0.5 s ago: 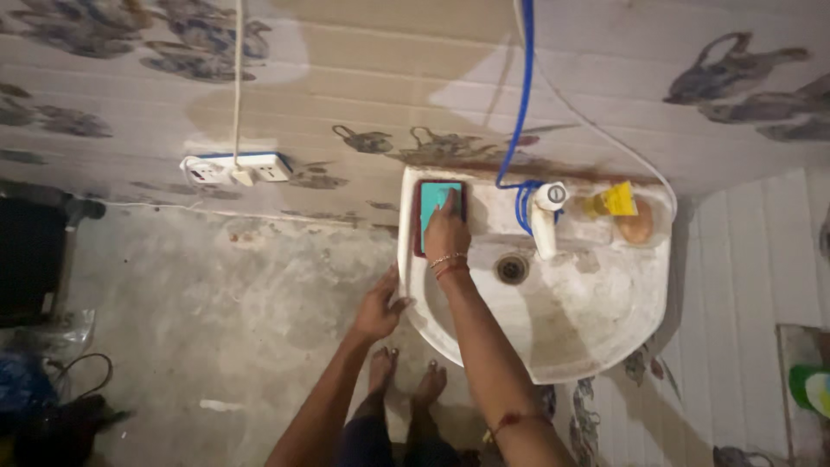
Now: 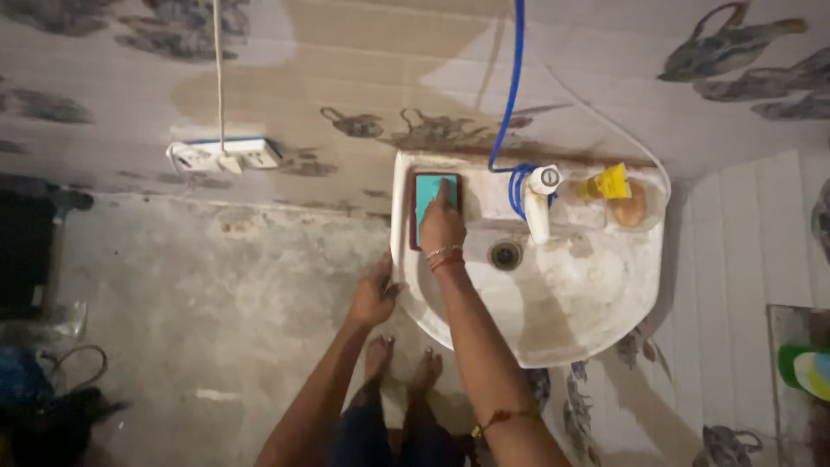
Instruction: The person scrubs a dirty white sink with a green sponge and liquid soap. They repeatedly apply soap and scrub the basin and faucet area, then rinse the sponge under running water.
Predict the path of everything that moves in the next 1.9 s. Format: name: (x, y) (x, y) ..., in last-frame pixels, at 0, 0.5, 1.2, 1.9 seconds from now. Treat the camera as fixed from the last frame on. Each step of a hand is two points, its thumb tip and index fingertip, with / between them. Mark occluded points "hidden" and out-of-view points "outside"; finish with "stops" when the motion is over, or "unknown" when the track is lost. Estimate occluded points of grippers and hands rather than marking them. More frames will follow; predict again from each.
teal and maroon scrub sponge: (436, 210) (470, 210) (418, 277) (426, 281)
left hand: (402, 287)/(393, 255) (404, 290)/(394, 256) (374, 279)/(391, 266) (393, 283)/(387, 264)
right hand: (432, 208)/(446, 184) (467, 202)/(483, 181) (419, 269)/(430, 246) (435, 271)/(446, 249)

